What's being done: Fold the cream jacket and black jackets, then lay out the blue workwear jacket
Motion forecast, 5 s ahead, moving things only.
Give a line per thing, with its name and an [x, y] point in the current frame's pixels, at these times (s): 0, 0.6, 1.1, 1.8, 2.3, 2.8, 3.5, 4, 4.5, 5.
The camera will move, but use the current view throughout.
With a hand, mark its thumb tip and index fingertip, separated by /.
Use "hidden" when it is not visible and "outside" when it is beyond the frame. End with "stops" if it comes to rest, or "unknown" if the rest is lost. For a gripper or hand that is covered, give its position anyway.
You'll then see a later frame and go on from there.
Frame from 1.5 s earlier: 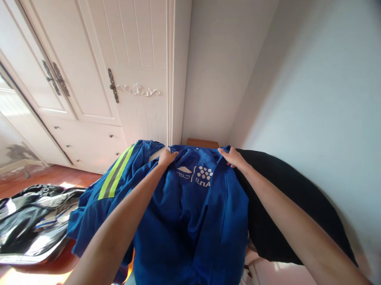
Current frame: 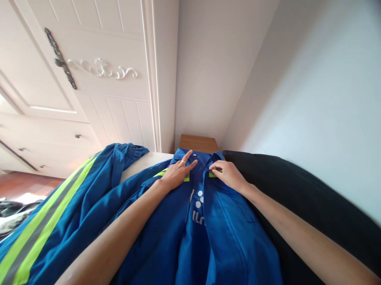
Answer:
left hand: [186, 172]/[197, 163] [189, 163]/[187, 165] [189, 153]/[186, 159] [189, 165]/[187, 162] [189, 165]/[188, 162] [195, 165]/[191, 165] [192, 170]/[192, 168] [194, 171]/[194, 164] [192, 170]/[196, 164] [193, 171]/[199, 166]
right hand: [212, 170]/[208, 172] [207, 162]/[209, 160] [208, 162]/[207, 162] [225, 154]/[220, 158] [223, 152]/[221, 155] [200, 170]/[199, 167] [199, 173]/[196, 175] [198, 172]/[197, 172] [196, 173]/[201, 179] [195, 175]/[199, 174]

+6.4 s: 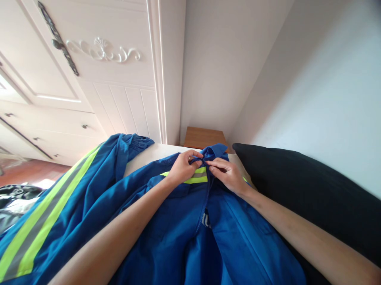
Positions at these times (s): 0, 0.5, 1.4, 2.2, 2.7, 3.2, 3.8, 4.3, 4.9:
left hand: [201, 162]/[203, 158] [201, 162]/[203, 158] [202, 163]/[203, 159] [202, 154]/[202, 162] [202, 162]/[201, 162] [201, 160]/[202, 161] [203, 163]/[204, 158] [204, 167]/[201, 156] [204, 167]/[203, 157]

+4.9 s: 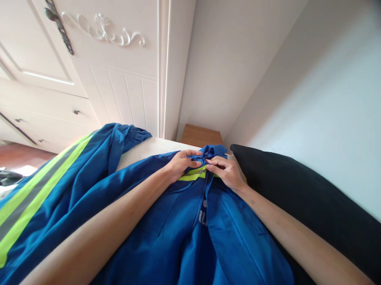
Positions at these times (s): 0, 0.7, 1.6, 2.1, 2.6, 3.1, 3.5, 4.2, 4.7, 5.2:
blue workwear jacket with reflective stripes: [199, 217] [199, 216] [198, 212] [198, 212] [196, 207] [195, 203] [193, 207] [192, 206] [190, 204] [191, 202]
left hand: [203, 165]/[202, 154] [185, 157]/[191, 155] [190, 147]/[189, 145] [193, 145]/[190, 157] [195, 148]/[194, 146] [180, 112]/[179, 115] [187, 133]/[184, 132] [174, 130]/[170, 133] [193, 145]/[186, 141] [196, 132]/[193, 130]
right hand: [206, 166]/[206, 167] [221, 155]/[222, 149] [218, 162]/[216, 141] [217, 160]/[213, 149] [215, 141]/[223, 154] [235, 132]/[237, 125] [229, 155]/[218, 140] [231, 146]/[227, 136] [213, 143]/[217, 139] [225, 140]/[222, 142]

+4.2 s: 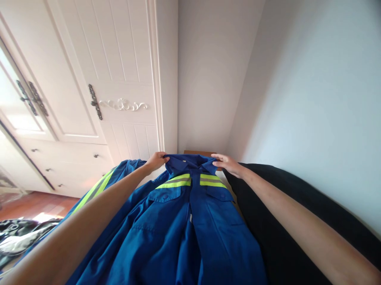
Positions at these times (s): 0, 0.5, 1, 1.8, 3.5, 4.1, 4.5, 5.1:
left hand: [170, 158]/[168, 161] [185, 167]/[180, 165] [186, 157]/[184, 156] [192, 161]/[199, 150] [166, 175]/[164, 174] [152, 173]/[153, 175] [179, 166]/[173, 167] [179, 163]/[177, 164]
right hand: [213, 163]/[210, 156] [201, 164]/[204, 160] [210, 160]/[208, 162] [207, 159]/[208, 159] unknown

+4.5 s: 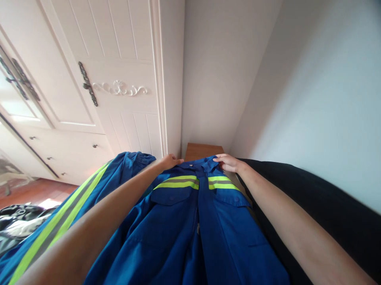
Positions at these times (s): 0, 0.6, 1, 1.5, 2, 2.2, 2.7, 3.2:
left hand: [183, 161]/[176, 162] [182, 158]/[181, 159] [180, 166]/[183, 162] [180, 150]/[180, 156] [191, 162]/[187, 157] [188, 163]/[184, 158] [186, 155]/[185, 159] [181, 156]/[181, 156]
right hand: [211, 161]/[211, 159] [209, 163]/[215, 160] [212, 162]/[210, 155] [213, 161]/[215, 163] [214, 153]/[212, 152] [205, 163]/[204, 155] [208, 158]/[209, 160] [208, 163]/[215, 164]

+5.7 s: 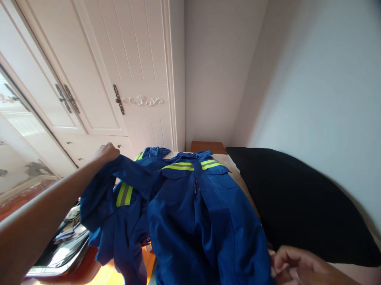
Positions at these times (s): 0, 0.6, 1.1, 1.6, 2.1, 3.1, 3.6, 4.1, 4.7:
blue workwear jacket with reflective stripes: [193, 214] [196, 206] [197, 207] [197, 211] [191, 212] [193, 212] [192, 213] [193, 215] [195, 209]
left hand: [120, 150]/[114, 149] [186, 172]/[182, 164] [205, 182]/[195, 176] [195, 180]/[194, 177] [188, 177]/[188, 176] [185, 175]/[182, 173] [185, 175]/[182, 173] [185, 174]/[182, 173] [185, 176]/[185, 174]
right hand: [286, 265]/[278, 269] [222, 180]/[227, 170] [225, 172]/[224, 174] [225, 179]/[223, 177] unknown

